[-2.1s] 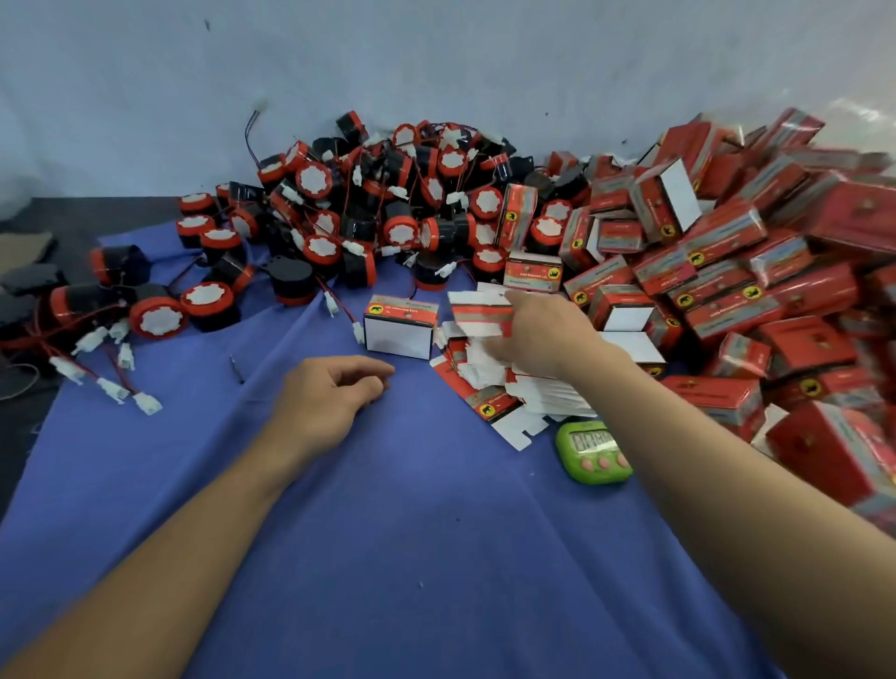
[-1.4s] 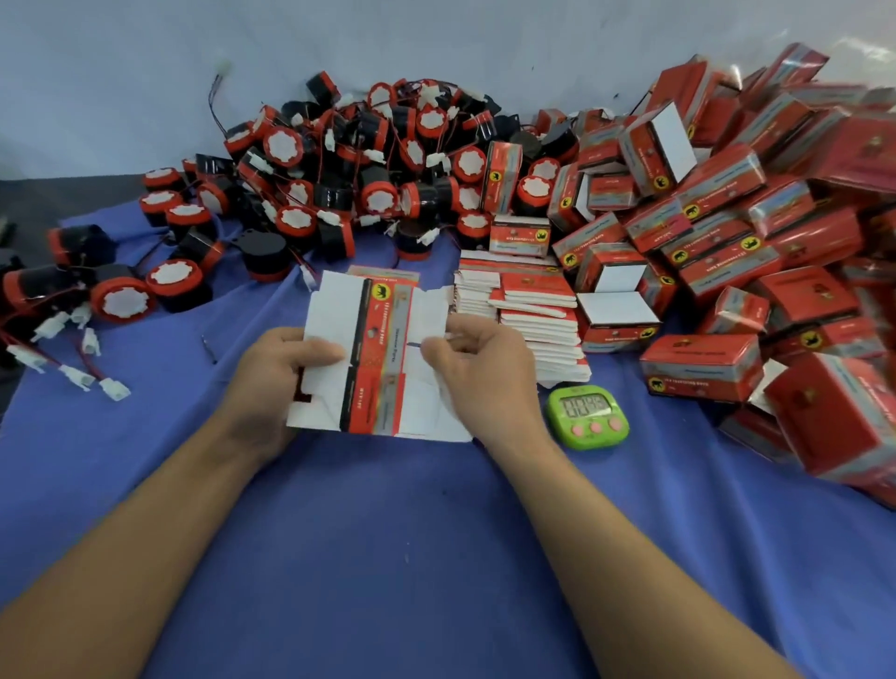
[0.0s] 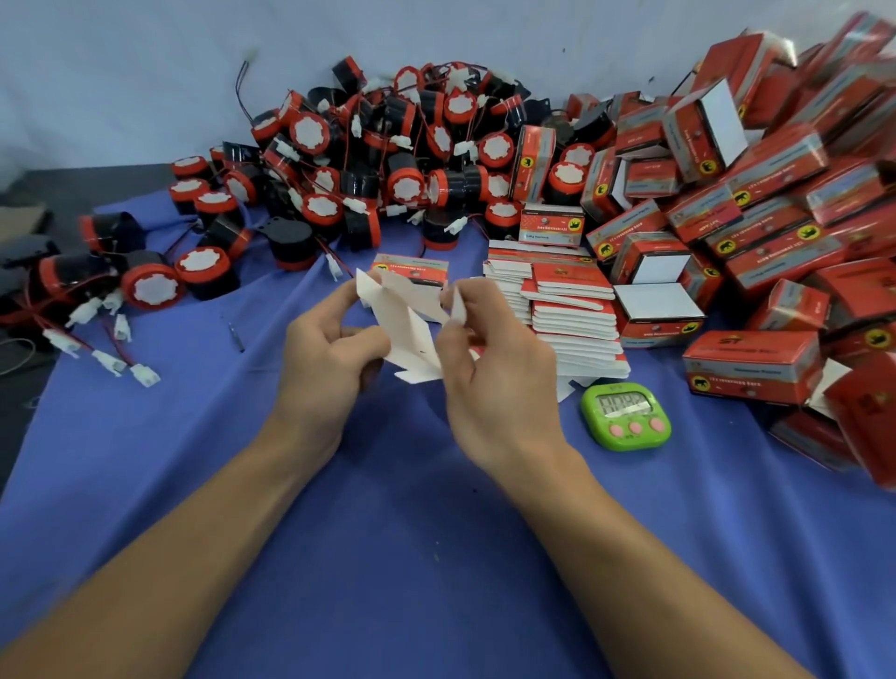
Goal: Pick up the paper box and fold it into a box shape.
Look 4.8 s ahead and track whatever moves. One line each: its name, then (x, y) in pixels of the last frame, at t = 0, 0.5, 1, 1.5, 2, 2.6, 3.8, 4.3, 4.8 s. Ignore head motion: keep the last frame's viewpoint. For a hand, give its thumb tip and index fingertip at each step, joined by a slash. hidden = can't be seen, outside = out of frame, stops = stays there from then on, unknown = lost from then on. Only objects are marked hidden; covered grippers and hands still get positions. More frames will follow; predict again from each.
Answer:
red and white paper box: (413, 325) (443, 337) (431, 340) (419, 344) (430, 348) (443, 354) (436, 372) (398, 325) (384, 322)
left hand: (380, 346)/(404, 285) (437, 333)/(414, 308) (421, 320)/(410, 291) (399, 334)/(417, 293) (378, 296)/(432, 295) (424, 345)/(437, 288) (424, 350)/(436, 325) (351, 295)/(368, 262) (386, 387)/(378, 322)
right hand: (450, 325)/(439, 310) (500, 309)/(480, 312) (471, 316)/(464, 305) (470, 294)/(438, 296) (457, 338)/(427, 316) (456, 324)/(448, 299) (463, 311)/(458, 358) (418, 335)/(401, 277) (474, 295)/(446, 264)

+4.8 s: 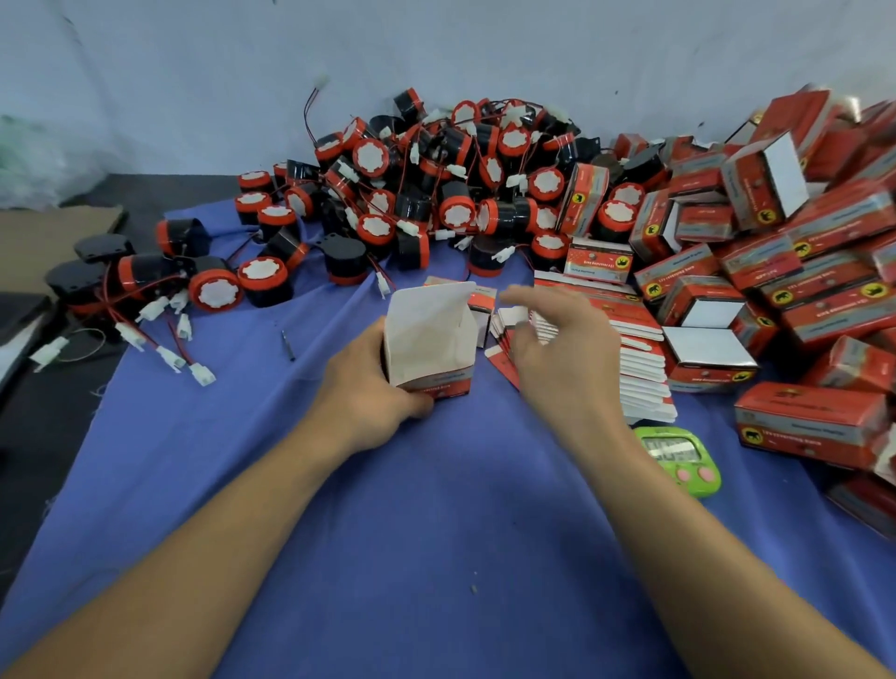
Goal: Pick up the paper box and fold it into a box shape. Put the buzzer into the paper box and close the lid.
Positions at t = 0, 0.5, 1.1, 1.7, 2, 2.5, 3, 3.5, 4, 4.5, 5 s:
red and white paper box: (431, 343) (435, 345) (432, 345) (431, 344) (432, 342) (429, 335) (447, 304) (442, 328) (450, 360) stops
red and black buzzer: (487, 256) (482, 254) (525, 207) (534, 336) (483, 429) (455, 406) (406, 356) (418, 370) (433, 373) (438, 377) (438, 379)
left hand: (429, 408)/(425, 342) (424, 407)/(428, 339) (427, 406)/(426, 339) (427, 408)/(431, 343) (430, 409)/(431, 340) (438, 403)/(432, 332) (442, 398)/(442, 350) (422, 407)/(438, 333) (441, 377)/(447, 351) (448, 374)/(455, 358) (450, 376)/(459, 352)
right hand: (524, 325)/(499, 293) (502, 262)/(480, 231) (513, 231)/(537, 184) (547, 301)/(501, 324) (467, 428)/(460, 416) (447, 439)/(444, 374) (438, 368)/(413, 328) (434, 384)/(423, 367) (497, 295)/(543, 243) (516, 316)/(506, 341) (497, 373)/(479, 372)

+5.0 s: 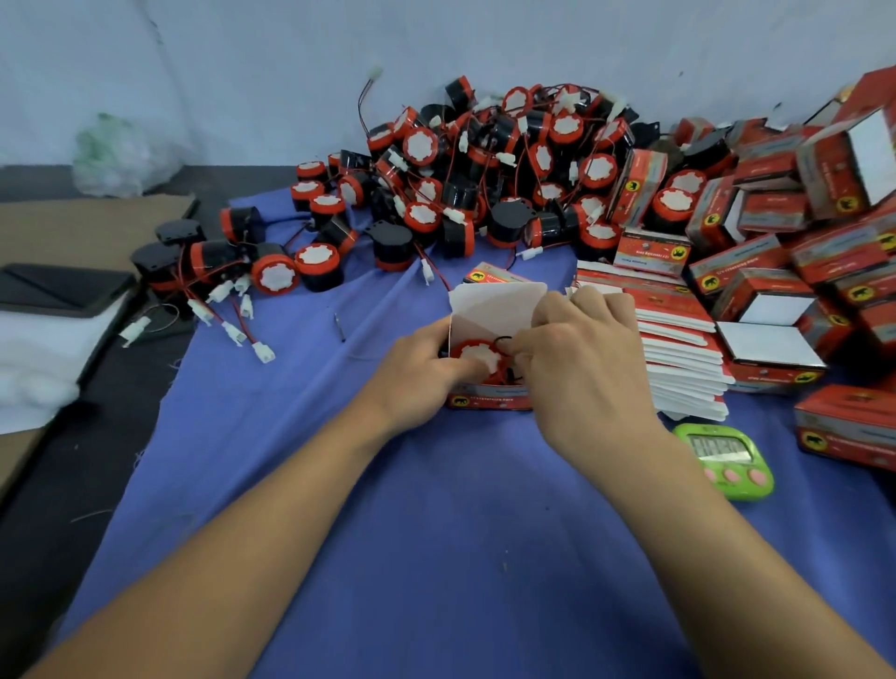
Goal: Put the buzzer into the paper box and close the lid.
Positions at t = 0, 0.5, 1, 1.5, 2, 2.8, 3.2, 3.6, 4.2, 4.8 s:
red and white paper box: (490, 347) (492, 350) (492, 348) (494, 349) (492, 350) (490, 360) (484, 388) (487, 387) (487, 392) (488, 395)
left hand: (490, 360)/(499, 338) (487, 369)/(499, 345) (485, 366)/(498, 345) (487, 370)/(500, 345) (488, 364)/(496, 341) (479, 352)/(492, 323) (458, 371)/(492, 355) (476, 404)/(493, 358) (482, 387)/(493, 355) (468, 357)/(489, 356)
right hand: (536, 360)/(518, 359) (561, 376)/(530, 378) (531, 376)/(511, 401) (539, 361)/(528, 365) (535, 320)/(512, 323) (518, 355)/(500, 319) (544, 372)/(493, 354) (497, 409)/(494, 360) (500, 388)/(491, 359) (508, 375)/(496, 363)

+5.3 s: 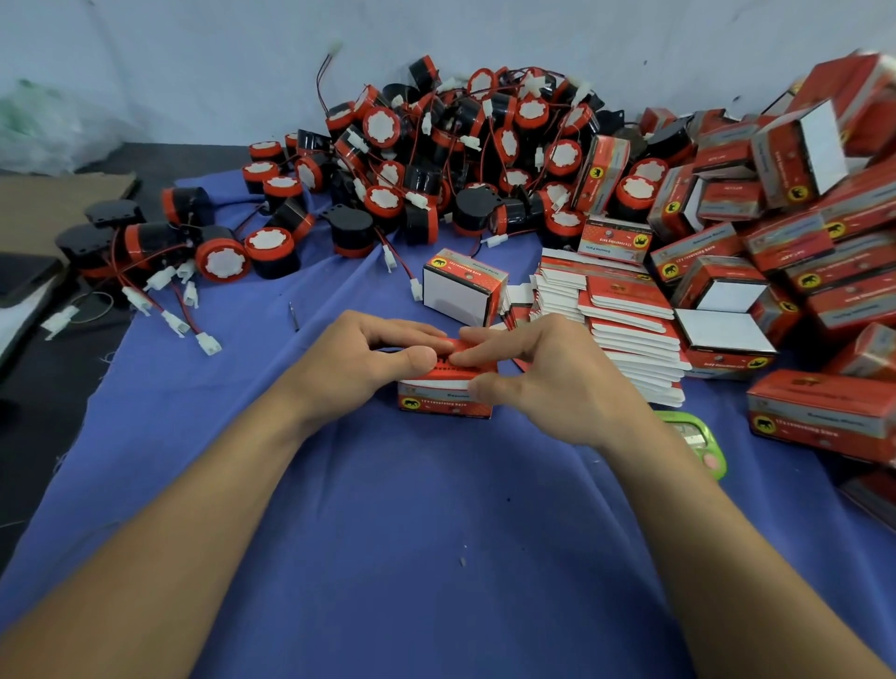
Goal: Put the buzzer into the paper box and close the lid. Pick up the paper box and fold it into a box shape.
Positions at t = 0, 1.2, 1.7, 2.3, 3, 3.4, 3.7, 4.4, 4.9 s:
red and white paper box: (445, 384) (513, 349) hidden hidden hidden hidden hidden hidden hidden
red and white paper box: hidden hidden (603, 281) (497, 244) (444, 342) (427, 345) (441, 347) (498, 315) (486, 351)
left hand: (428, 357)/(450, 344) (426, 312)/(446, 311) (439, 341)/(458, 330) (399, 284)/(429, 297) (418, 350)/(441, 348) (429, 329)/(445, 350) (415, 327)/(449, 345) (438, 331)/(435, 299) (485, 349)/(488, 312)
right hand: (471, 385)/(450, 356) (506, 392)/(513, 329) (563, 301)/(601, 251) (567, 248)/(557, 277) (468, 368)/(451, 300) (402, 391)/(432, 333) (413, 385)/(438, 332) (542, 331)/(513, 315) (555, 327)/(544, 319)

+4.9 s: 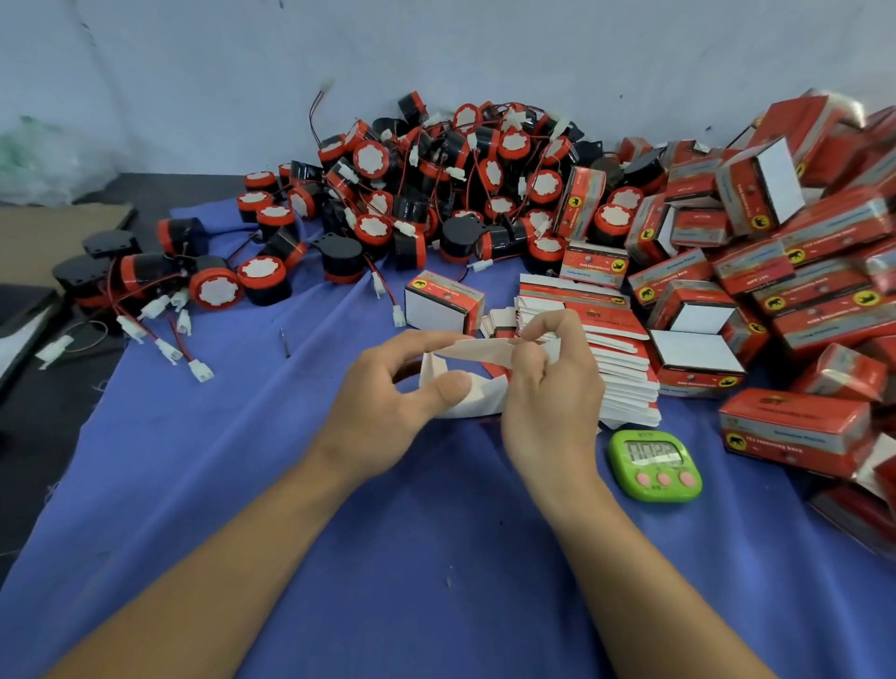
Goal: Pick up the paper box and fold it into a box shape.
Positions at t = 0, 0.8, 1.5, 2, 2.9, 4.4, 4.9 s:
red and white paper box: (469, 375) (447, 370) (469, 372) (464, 389) (465, 389) (368, 330) (370, 329)
left hand: (467, 375)/(471, 338) (419, 367)/(437, 326) (412, 339)/(460, 323) (433, 355)/(465, 333) (443, 370)/(460, 344) (383, 379)/(360, 322) (386, 375)/(361, 323)
right hand: (534, 351)/(523, 345) (525, 315)/(468, 322) (484, 369)/(466, 335) (480, 368)/(457, 335) (497, 337)/(459, 362) (468, 246)/(462, 222) (474, 258)/(462, 236)

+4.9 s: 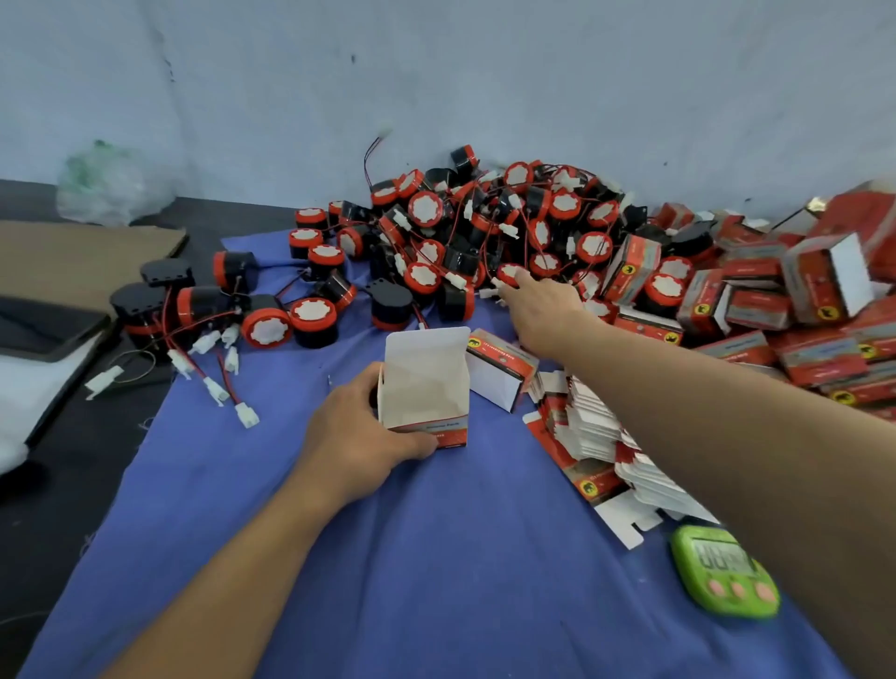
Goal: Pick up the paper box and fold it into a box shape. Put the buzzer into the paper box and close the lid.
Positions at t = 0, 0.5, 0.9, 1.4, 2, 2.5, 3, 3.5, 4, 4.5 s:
red and white paper box: (426, 389) (437, 394) (438, 392) (436, 392) (439, 394) (441, 393) (442, 392) (439, 394) (463, 413) (495, 384)
red and black buzzer: (510, 283) (506, 331) (503, 336) (750, 76) (610, 178) (570, 281) (543, 351) stops
red and black buzzer: hidden hidden hidden (475, 336) (475, 336) (475, 336) (475, 336) (507, 285) (562, 196) (465, 447)
left hand: (441, 442)/(415, 380) (456, 452)/(429, 384) (454, 448)/(427, 379) (456, 446)/(426, 385) (458, 450)/(431, 379) (459, 450)/(433, 375) (458, 450)/(436, 381) (455, 449)/(432, 383) (466, 477)/(463, 402) (486, 495)/(484, 423)
right hand: (522, 315)/(510, 291) (583, 354)/(567, 320) (524, 352)/(481, 319) (660, 139)/(707, 89) (577, 214)/(602, 177) (557, 305)/(566, 264) (546, 310)/(523, 291) (451, 339)/(464, 344) (560, 209)/(557, 164) (481, 460)/(456, 414)

